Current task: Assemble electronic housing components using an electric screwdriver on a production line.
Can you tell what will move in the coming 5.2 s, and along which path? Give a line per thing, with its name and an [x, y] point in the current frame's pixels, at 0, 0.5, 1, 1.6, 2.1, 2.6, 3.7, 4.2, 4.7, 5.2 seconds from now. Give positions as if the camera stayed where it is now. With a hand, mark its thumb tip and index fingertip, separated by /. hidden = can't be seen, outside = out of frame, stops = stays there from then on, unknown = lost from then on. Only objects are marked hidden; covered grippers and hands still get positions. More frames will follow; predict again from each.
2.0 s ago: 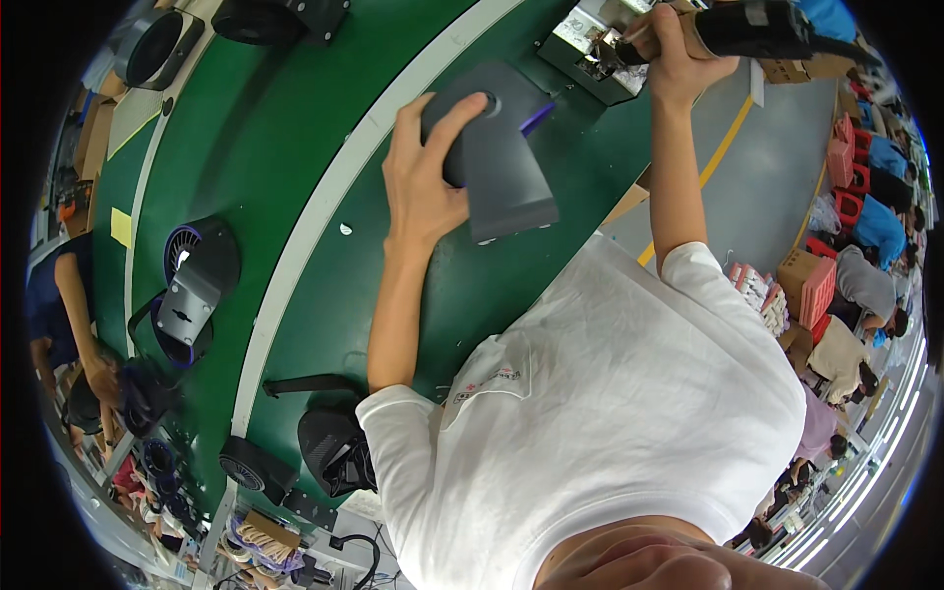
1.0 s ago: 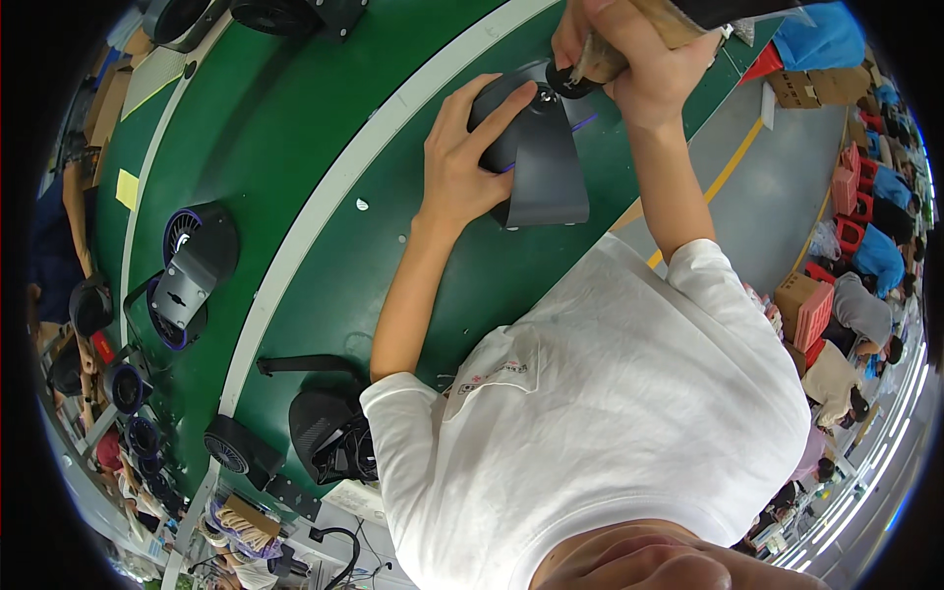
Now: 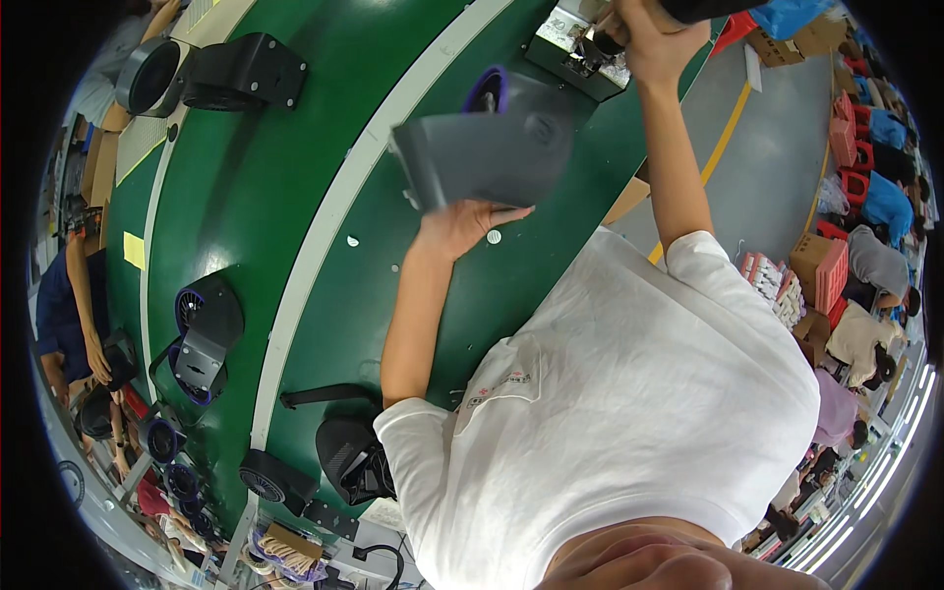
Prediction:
black electric screwdriver: [681, 12] [695, 13] [647, 7] [581, 11] [565, 6] [661, 14] [657, 30] [658, 15] [649, 29] [636, 45]
gray fan housing with stand: [490, 147] [476, 138] [483, 133] [482, 129] [481, 125] [280, 264] [214, 292] stops
gray fan housing with stand: [243, 74] [243, 74] [243, 74] [243, 74] [243, 74] [243, 74] [272, 123] [508, 154] [516, 155] [508, 156]
left hand: [455, 149]/[495, 149] [468, 219]/[502, 237] [494, 162]/[487, 125] [495, 153]/[491, 119] [491, 140]/[476, 93] [298, 249]/[263, 225] [249, 136]/[208, 128] [500, 162]/[514, 117] [510, 157]/[519, 110] [508, 157]/[506, 93]
right hand: outside outside outside outside [480, 31]/outside [612, 6]/outside [696, 76]/[651, 14] [724, 13]/outside [737, 55]/outside [735, 66]/[554, 2]

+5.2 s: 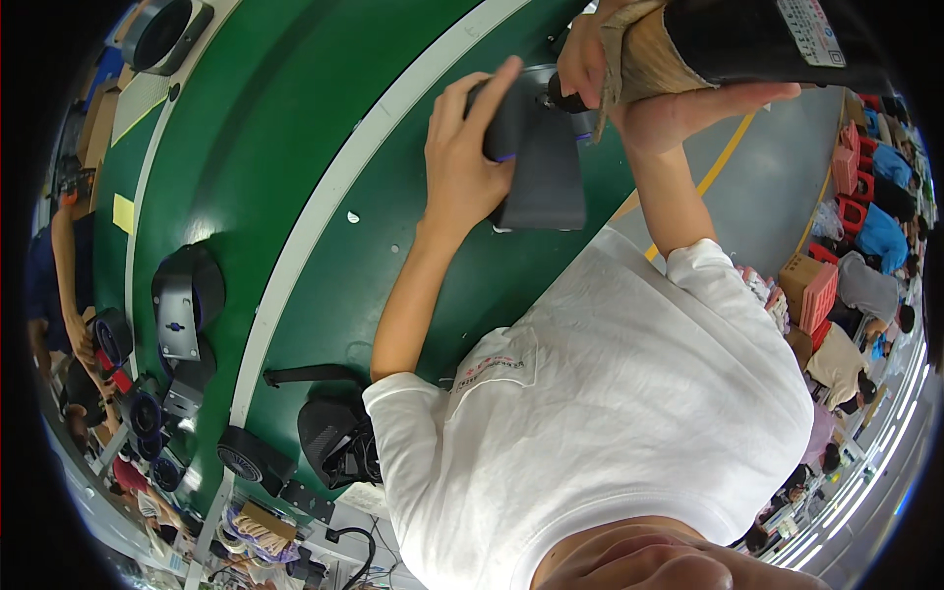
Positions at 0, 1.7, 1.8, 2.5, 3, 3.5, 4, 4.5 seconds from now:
black electric screwdriver: [708, 44] [667, 17] [669, 18] [731, 32] [762, 59] [759, 51] [737, 48] [725, 27]
gray fan housing with stand: [534, 147] [498, 112] [499, 112] [488, 99] [232, 88] stops
gray fan housing with stand: hidden hidden hidden hidden outside outside outside [540, 130]
left hand: [522, 146]/[530, 75] [485, 122]/[539, 132] [485, 122]/[539, 132] [451, 112]/[500, 112] [136, 111]/[135, 111] outside outside [531, 131]/[545, 83]
right hand: [818, 96]/outside [779, 67]/outside [784, 74]/outside [782, 116]/outside [809, 99]/[730, 10] [806, 80]/[720, 4] [769, 93]/[705, 4] [832, 58]/outside

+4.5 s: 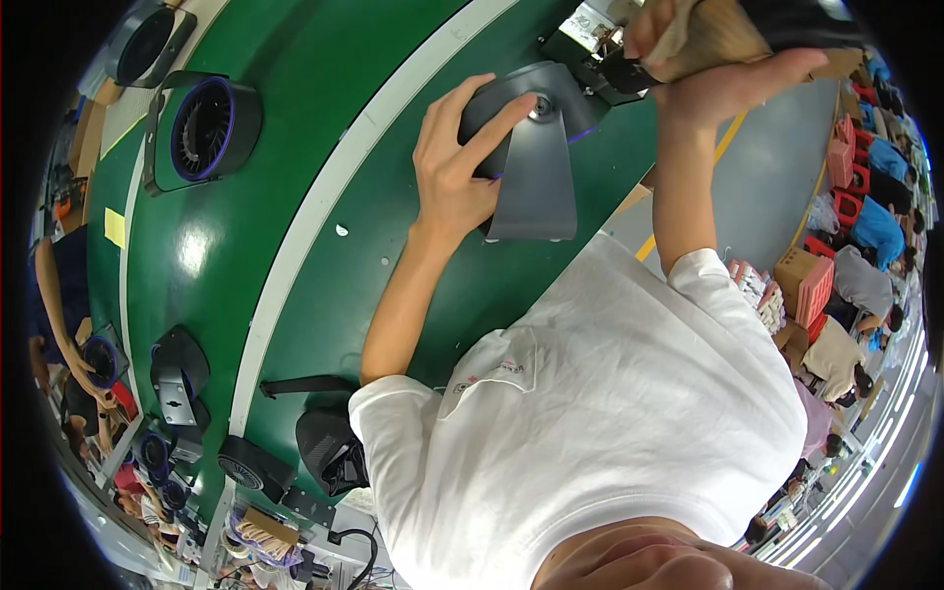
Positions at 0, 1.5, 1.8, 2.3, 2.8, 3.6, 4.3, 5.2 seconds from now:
black electric screwdriver: [730, 32] [684, 23] [742, 38] [679, 33] [705, 46] [804, 84] [748, 25] [771, 63]
gray fan housing with stand: [528, 147] [504, 108] [504, 106] [511, 106] [515, 104] [458, 40] [285, 48] [285, 48]
left hand: [519, 148]/[532, 98] [486, 121]/[547, 141] [482, 118]/[538, 139] [495, 118]/[543, 133] [495, 113]/[543, 130] [391, 44]/[409, 35] unknown
right hand: [846, 68]/outside [762, 59]/outside unknown

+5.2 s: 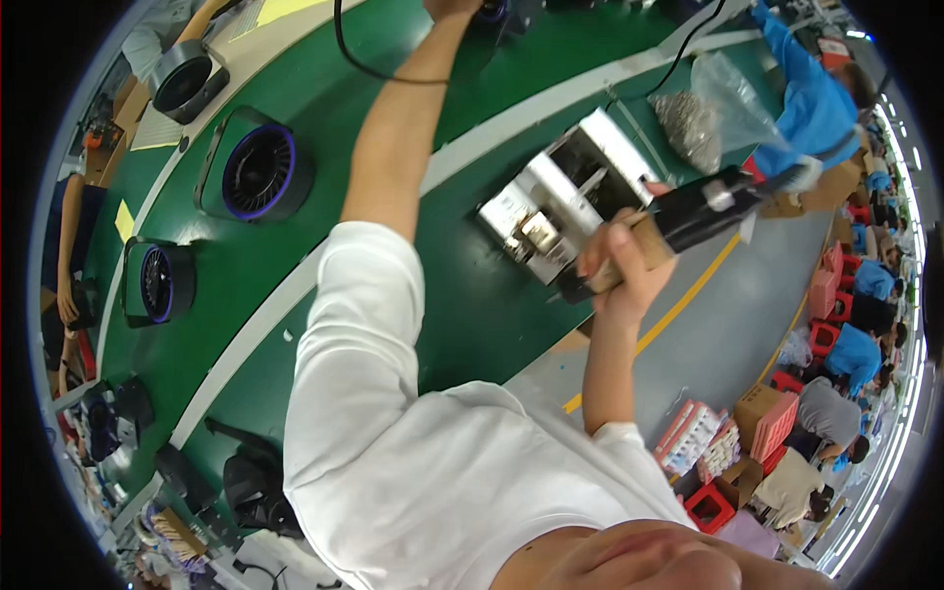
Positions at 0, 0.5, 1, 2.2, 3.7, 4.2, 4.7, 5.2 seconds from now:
black electric screwdriver: [676, 224] [665, 217] [626, 201] [609, 244] [664, 201] [621, 197] [557, 189] [557, 184]
gray fan housing with stand: [501, 15] [383, 224] [441, 280] [453, 260] [449, 249] [463, 240] stops
left hand: outside [376, 192]/[367, 157] [432, 264]/[452, 242] [440, 243]/[437, 192] [417, 379]/[446, 364] [452, 263]/[460, 226] [456, 259]/[465, 223] [460, 258]/[465, 221]
right hand: [624, 223]/[648, 178] [621, 183]/[648, 160] [578, 181]/[620, 148] [591, 193]/[658, 126] [601, 171]/[644, 155] [579, 151]/[634, 97] [522, 145]/[573, 72] [498, 155]/[550, 94]

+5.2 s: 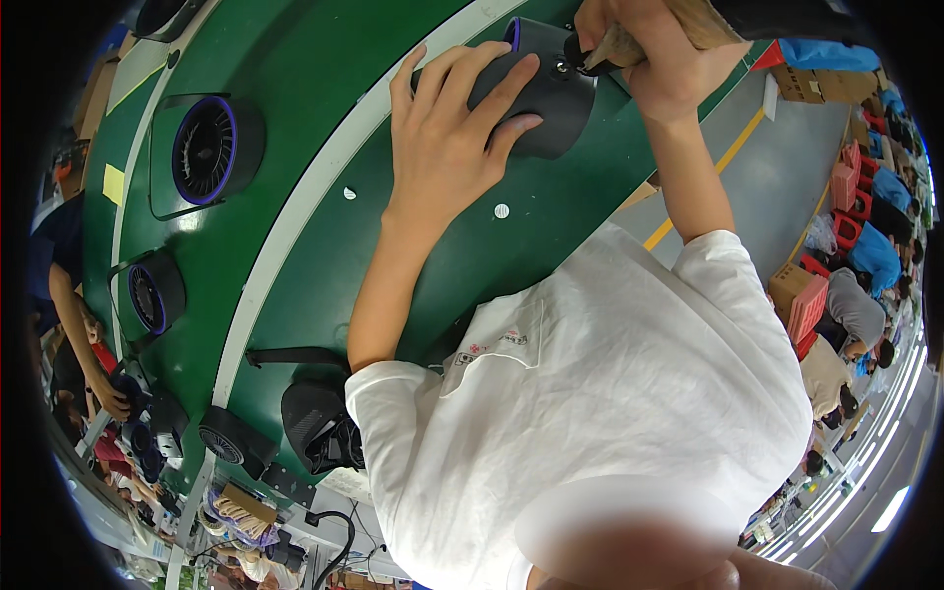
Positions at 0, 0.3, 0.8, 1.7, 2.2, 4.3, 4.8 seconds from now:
black electric screwdriver: [693, 21] [698, 5] [628, 17] hidden hidden hidden outside
gray fan housing with stand: [531, 88] [525, 90] [321, 45] [233, 105] stops
left hand: [526, 115]/[532, 69] [528, 121]/[534, 70] [357, 49]/outside [552, 244]/[516, 178] [572, 239]/[534, 150] unknown
right hand: outside [642, 24]/outside [602, 25]/[622, 2] [853, 251]/[862, 237] [807, 276]/[814, 294] unknown

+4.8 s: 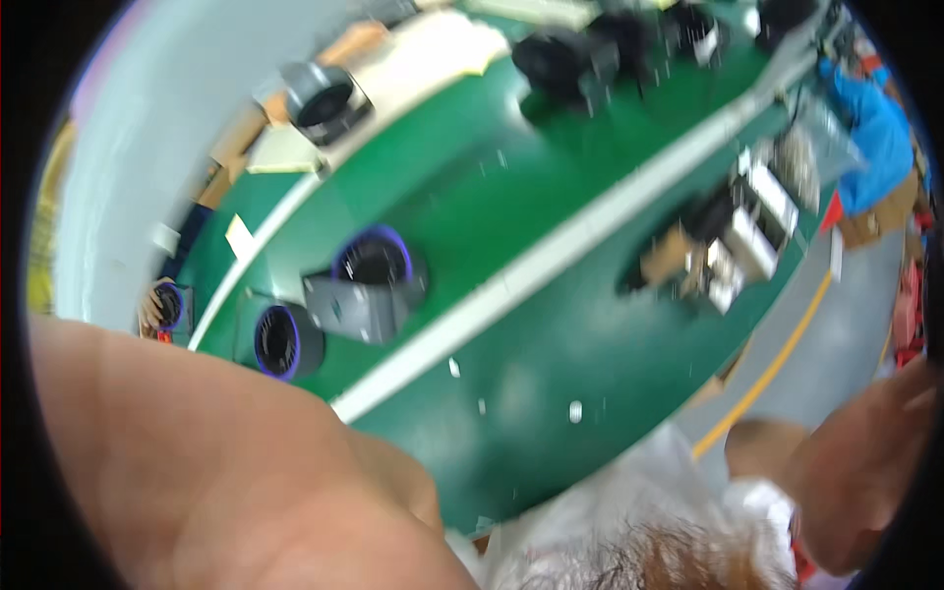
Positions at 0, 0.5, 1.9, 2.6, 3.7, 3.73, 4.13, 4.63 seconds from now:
black electric screwdriver: [686, 240] [686, 240] [686, 240] [686, 240] [697, 226] [699, 231] [743, 288] [776, 240]
gray fan housing with stand: [563, 66] [563, 66] [563, 66] [563, 66] [544, 78] [543, 79] [534, 90] [627, 284]

